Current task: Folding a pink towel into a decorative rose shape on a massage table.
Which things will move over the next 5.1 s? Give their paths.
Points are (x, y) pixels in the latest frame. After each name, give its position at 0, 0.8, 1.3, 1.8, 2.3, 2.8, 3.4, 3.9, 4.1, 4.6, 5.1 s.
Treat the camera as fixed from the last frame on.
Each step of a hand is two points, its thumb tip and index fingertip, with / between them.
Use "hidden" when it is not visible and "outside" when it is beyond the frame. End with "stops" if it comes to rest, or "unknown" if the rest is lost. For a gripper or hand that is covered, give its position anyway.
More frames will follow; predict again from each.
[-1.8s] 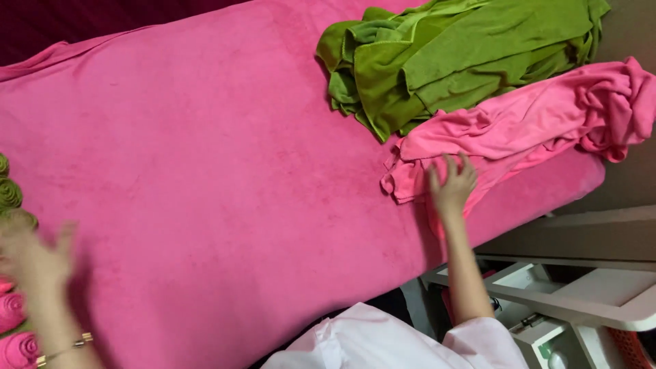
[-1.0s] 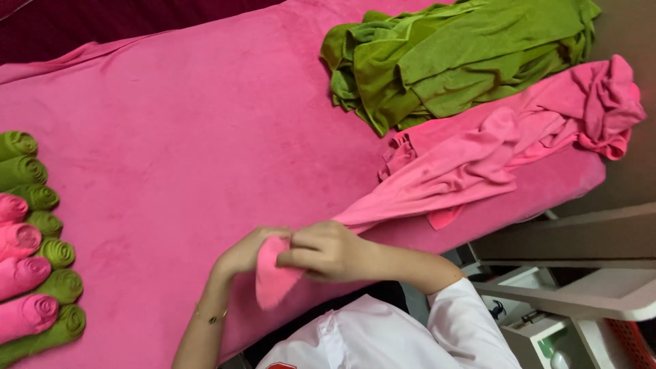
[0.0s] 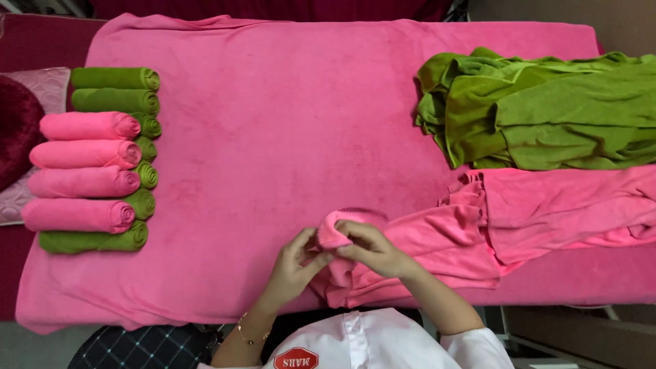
pink towel: (410, 246) (374, 242) (384, 266) outside (329, 62) (320, 105) (324, 130) (323, 141) (323, 142) (322, 151) (323, 148)
left hand: (333, 255)/(332, 235) (297, 206)/(292, 193) (295, 306)/(296, 291) outside (267, 144)/(277, 135) (268, 196)/(273, 191) (262, 239)/(273, 226) (254, 265)/(266, 253) (252, 274)/(265, 261) (258, 293)/(263, 277) (300, 222)/(296, 204)
right hand: (338, 248)/(336, 248) (422, 201)/(431, 181) (442, 315)/(442, 292) (411, 100)/(399, 77) (406, 126)/(400, 112) (396, 186)/(382, 173) (405, 227)/(389, 214) (410, 262)/(391, 244) (410, 271)/(391, 254) (406, 287)/(391, 269) (347, 228)/(342, 210)

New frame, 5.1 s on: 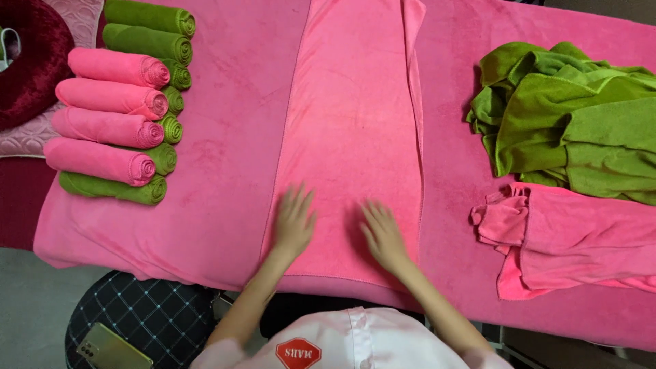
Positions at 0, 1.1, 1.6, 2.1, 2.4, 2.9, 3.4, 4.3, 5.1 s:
pink towel: (353, 138) (355, 119) (359, 113) (362, 113) (365, 115) (361, 109) (365, 112) (362, 118) (359, 120)
left hand: (313, 211)/(313, 192) (334, 161)/(313, 138) (332, 164)/(312, 137) (349, 112)/(339, 88) (331, 69)/(312, 47) (357, 20)/(340, 1) (365, 16)/outside (320, 45)/(299, 30) (339, 120)/(319, 103)
right hand: (362, 226)/(360, 206) (365, 68)/(382, 51) (419, 19)/(426, 25) (361, 69)/(367, 53) (388, 54)/(405, 37) (373, 37)/(383, 19) (403, 16)/outside (399, 49)/(420, 38) (377, 124)/(402, 112)

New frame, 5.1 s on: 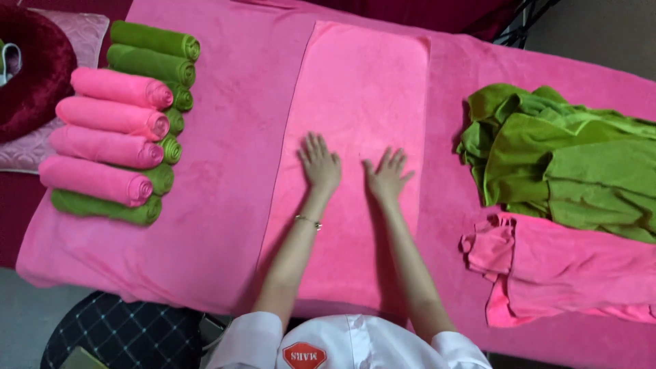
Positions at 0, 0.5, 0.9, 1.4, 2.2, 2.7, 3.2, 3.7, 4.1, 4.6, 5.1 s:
pink towel: (352, 154) (349, 158) (347, 162) (346, 166) (341, 157) (341, 142) (343, 141) (341, 138) (337, 139) (346, 140) (348, 140)
left hand: (331, 152)/(311, 135) (295, 214)/(261, 194) (338, 236)/(314, 212) (300, 293)/(261, 265) (243, 309)/(250, 300) (250, 299)/(248, 298) (241, 297)/(237, 303) (240, 296)/(229, 302) (282, 245)/(264, 227) (307, 241)/(276, 218) (323, 192)/(313, 170)
right hand: (369, 160)/(394, 148) (377, 226)/(411, 209) (339, 245)/(366, 224) (364, 306)/(387, 274) (414, 270)/(407, 263) (290, 142)/(293, 142) (273, 146)/(280, 145) (269, 147)/(287, 139) (277, 236)/(274, 213) (351, 190)/(361, 161) (318, 210)/(320, 186)

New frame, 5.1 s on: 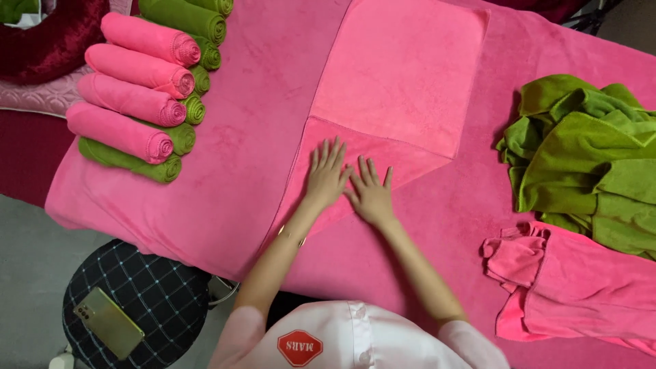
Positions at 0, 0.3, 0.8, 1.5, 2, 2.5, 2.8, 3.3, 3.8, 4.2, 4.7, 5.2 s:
pink towel: (384, 118) (386, 117) (386, 121) (378, 127) (379, 129) (380, 131) (377, 138) (357, 163) (352, 163) (353, 159) (348, 159) (347, 157)
left hand: (351, 170)/(343, 146) (351, 141)/(340, 113) (343, 201)/(317, 177) (269, 266)/(267, 249) (258, 265)/(255, 257) (248, 264)/(249, 262) (228, 262)/(234, 258) (171, 256)/(173, 256) (184, 257)/(159, 246) (264, 228)/(218, 219) (265, 227)/(229, 213) (266, 229)/(236, 208)
right hand: (344, 186)/(349, 163) (343, 188)/(348, 164) (344, 177)/(351, 152) (433, 171)/(437, 160) (445, 164)/(442, 163) (446, 165)/(445, 166) (446, 176)/(444, 178) (415, 228)/(408, 224) (371, 220)/(377, 206) (279, 150)/(289, 145) (270, 163)/(276, 145) (321, 229)/(336, 200)

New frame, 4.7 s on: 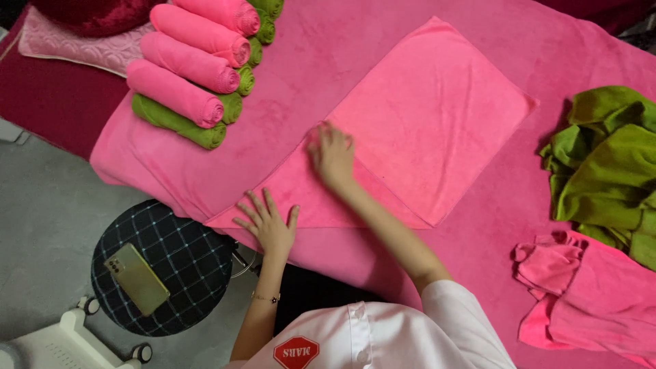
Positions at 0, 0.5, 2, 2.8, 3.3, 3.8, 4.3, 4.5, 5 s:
pink towel: (390, 149) (389, 146) (392, 151) (396, 139) (397, 137) (396, 142) (391, 145) (392, 143) (380, 150)
left hand: (299, 207)/(266, 189) (300, 209)/(272, 185) (358, 184)/(337, 157) (359, 183)/(340, 153) (360, 181)/(341, 150) (359, 182)/(340, 151) (357, 181)/(338, 151) (358, 180)/(338, 149) (390, 205)/(382, 184)
right hand: (311, 144)/(319, 127) (355, 215)/(373, 188) (479, 109)/(497, 92) (402, 46)/(412, 23) (426, 33)/(440, 21) (422, 25)/(436, 18) (459, 56)/(479, 47) (475, 81)/(491, 68) (528, 105)/(543, 99)

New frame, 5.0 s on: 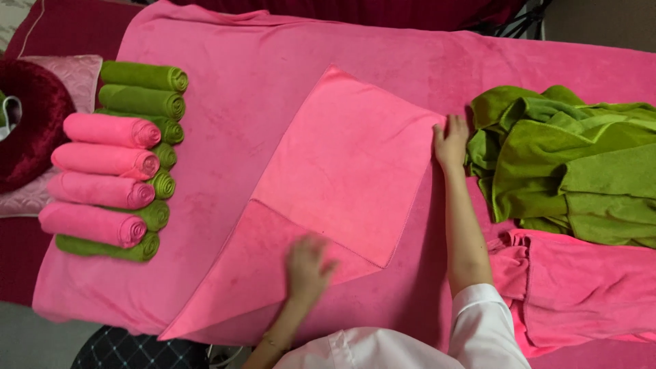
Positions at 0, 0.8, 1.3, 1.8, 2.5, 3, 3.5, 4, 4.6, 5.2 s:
pink towel: (323, 200) (310, 197) (304, 192) (295, 189) (290, 183) (292, 181) (292, 181) (294, 184) (280, 199) (281, 207)
left hand: (337, 260)/(323, 241) (334, 255)/(333, 252) (265, 220)/(263, 222) (248, 214)/(243, 222) (259, 207)/(251, 197) (258, 207)/(250, 196) (259, 206)/(251, 195) (258, 206)/(250, 196) (252, 208)/(248, 192) (279, 261)/(270, 239)
right hand: (437, 123)/(449, 112) (424, 91)/(434, 96) (348, 64)/(356, 62) (316, 65)/(321, 61) (307, 143)/(304, 117) (323, 89)/(325, 71) (303, 115)/(307, 92) (354, 96)/(365, 80) (259, 289)/(256, 259) (279, 338)/(273, 317)

